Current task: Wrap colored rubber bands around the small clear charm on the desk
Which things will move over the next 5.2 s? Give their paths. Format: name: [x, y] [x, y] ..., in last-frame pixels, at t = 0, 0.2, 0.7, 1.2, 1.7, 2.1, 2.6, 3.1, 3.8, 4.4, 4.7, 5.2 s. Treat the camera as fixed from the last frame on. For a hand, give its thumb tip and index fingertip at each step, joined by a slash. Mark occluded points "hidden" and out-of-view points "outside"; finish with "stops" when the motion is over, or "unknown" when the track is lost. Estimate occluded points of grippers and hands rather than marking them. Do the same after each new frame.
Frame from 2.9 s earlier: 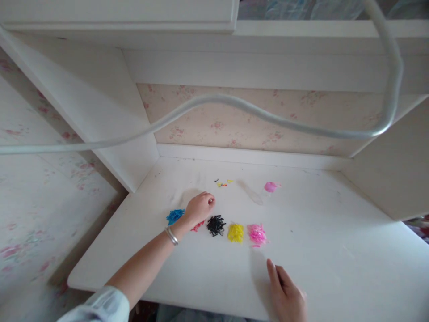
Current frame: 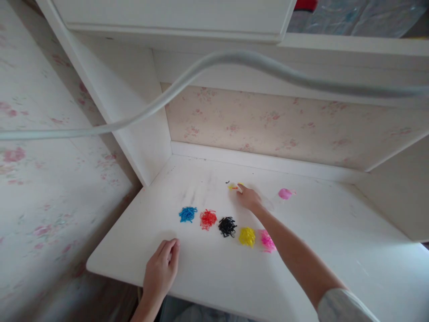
yellow rubber band: [233, 188] [233, 188] [235, 188] [235, 188] [236, 188] [241, 194] [255, 234] hidden hidden hidden hidden hidden
yellow rubber band: [230, 187] [230, 187] [230, 187] [230, 187] [230, 187] [230, 187] [230, 187] [230, 187] [231, 188] [237, 215] [248, 234] [248, 235]
left hand: [177, 247]/[178, 243] [177, 247]/[179, 244] [178, 246]/[179, 244] [178, 246]/[180, 244] [178, 246]/[180, 244] [179, 247]/[180, 244] [182, 248]/[182, 246] [207, 226]/[208, 226] [232, 188]/[229, 190] [239, 214]/[237, 216] [250, 235]/[248, 238] [250, 236]/[250, 238]
right hand: [239, 191]/[239, 185] [238, 189]/[236, 186] [238, 188]/[238, 189] [239, 189]/[238, 189] [241, 191]/[239, 190] [243, 194]/[241, 193] [259, 236]/[254, 237] [289, 257]/[284, 258] [287, 262]/[281, 262] stops

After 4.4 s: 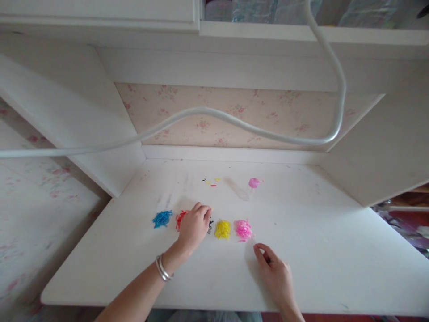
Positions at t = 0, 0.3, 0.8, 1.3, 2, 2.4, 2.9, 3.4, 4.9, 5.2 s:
yellow rubber band: [211, 211] [223, 227] [223, 228] hidden hidden hidden hidden hidden hidden hidden
yellow rubber band: [218, 179] [218, 179] [218, 179] [218, 179] [218, 179] [218, 180] [223, 184] [225, 210] hidden hidden
left hand: [210, 210]/[210, 212] [222, 229]/[222, 232] [221, 230]/[222, 232] [172, 252]/[173, 250] [162, 257]/[166, 253] [163, 255]/[167, 252] [164, 256]/[168, 253] [168, 257]/[170, 254] [205, 188]/[205, 187] [207, 183]/[207, 184]
right hand: [257, 249]/[254, 249] [256, 249]/[254, 249] [257, 248]/[254, 249] [256, 250]/[255, 251] [220, 185]/[219, 181] [220, 181]/[221, 181] [224, 184]/[226, 186] [227, 208]/[226, 214] [259, 244]/[255, 245] [259, 245]/[256, 247]

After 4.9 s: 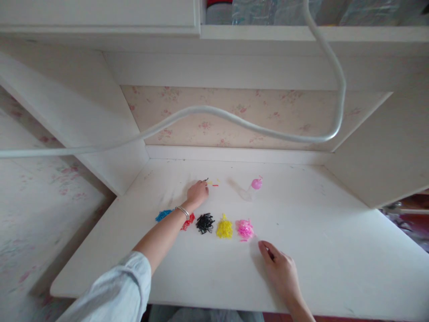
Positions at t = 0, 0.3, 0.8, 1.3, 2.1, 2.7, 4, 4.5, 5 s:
yellow rubber band: [209, 182] [210, 184] [211, 188] [223, 218] hidden hidden hidden hidden hidden
yellow rubber band: [217, 181] [217, 181] [217, 181] [217, 181] [217, 181] [217, 181] [227, 218] hidden hidden
left hand: [207, 188]/[207, 187] [209, 183]/[209, 184] [210, 189]/[210, 192] [223, 215]/[222, 219] [213, 208]/[219, 209] [152, 258]/[157, 252] [159, 262]/[162, 254] [159, 249]/[163, 245] [205, 194]/[206, 193]
right hand: [261, 244]/[257, 246] [261, 245]/[257, 247] [260, 245]/[257, 246] [260, 246]/[256, 247] [261, 246]/[257, 247] [228, 200]/[225, 199] [232, 217]/[233, 224] [243, 211]/[239, 213] [266, 243]/[263, 242]

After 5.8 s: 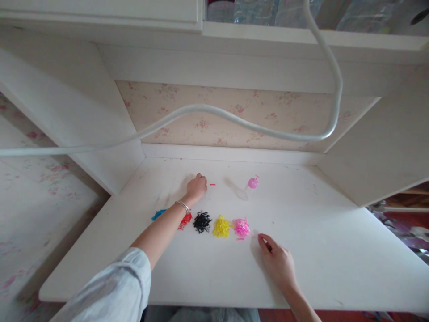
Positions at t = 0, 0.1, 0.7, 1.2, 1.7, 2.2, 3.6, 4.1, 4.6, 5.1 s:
red rubber band: [212, 184] [212, 184] [212, 184] [212, 184] [212, 184] [213, 185] [181, 207] hidden hidden hidden
yellow rubber band: [207, 183] [209, 185] [223, 217] hidden hidden hidden hidden hidden hidden hidden
left hand: [205, 182]/[205, 184] [209, 185]/[209, 187] [224, 214]/[224, 217] [187, 231]/[190, 229] [149, 247]/[152, 243] [149, 247]/[152, 244] [150, 251]/[154, 247] [150, 249]/[154, 247] [193, 203]/[196, 202] [202, 194]/[202, 197]
right hand: [261, 238]/[257, 237] [260, 239]/[257, 238] [261, 238]/[257, 238] [259, 236]/[257, 236] [217, 186]/[216, 187] [216, 185]/[216, 185] [184, 206]/[186, 210] [206, 205]/[206, 209] [266, 243]/[265, 242] [267, 240]/[263, 239]

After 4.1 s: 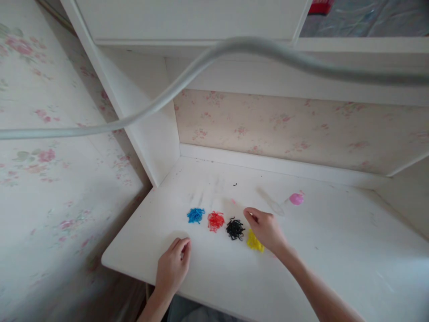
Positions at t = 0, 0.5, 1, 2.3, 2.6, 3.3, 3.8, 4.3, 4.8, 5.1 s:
black rubber band: [235, 184] [235, 184] [235, 184] [235, 184] [235, 184] [235, 184] [236, 184] [236, 189] [235, 221] hidden
left hand: [189, 244]/[191, 243] [230, 208]/[232, 208] [237, 200]/[235, 203] [227, 249]/[228, 248] [223, 253]/[225, 252] [227, 206]/[227, 209] [237, 187]/[235, 187] [233, 191]/[234, 192] [236, 220]/[236, 224] [235, 217]/[235, 220]
right hand: [247, 212]/[244, 217] [313, 270]/[308, 268] [313, 266]/[306, 264] [280, 263]/[271, 251] [282, 260]/[274, 249] [275, 281]/[266, 273] [278, 275]/[269, 269] [277, 275]/[267, 268] [276, 278]/[266, 270] [277, 279]/[266, 272]

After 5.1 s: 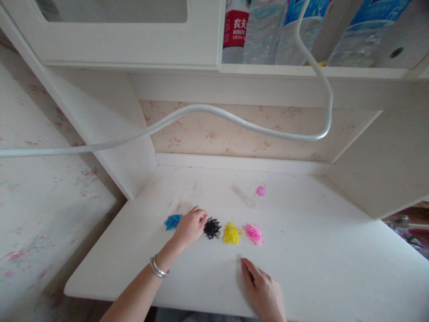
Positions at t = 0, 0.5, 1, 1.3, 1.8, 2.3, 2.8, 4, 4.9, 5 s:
small clear bottle with pink cap: [258, 196] [258, 196] [258, 196] [258, 196] [258, 196] [258, 196] [258, 196] hidden [230, 182] [220, 189]
left hand: [207, 216]/[209, 220] [186, 255]/[188, 253] [190, 252]/[192, 251] [190, 253]/[192, 251] [190, 252]/[192, 250] [190, 252]/[192, 252] [190, 252]/[192, 251] [188, 255]/[191, 254] [187, 256]/[191, 256] [185, 252]/[188, 250]

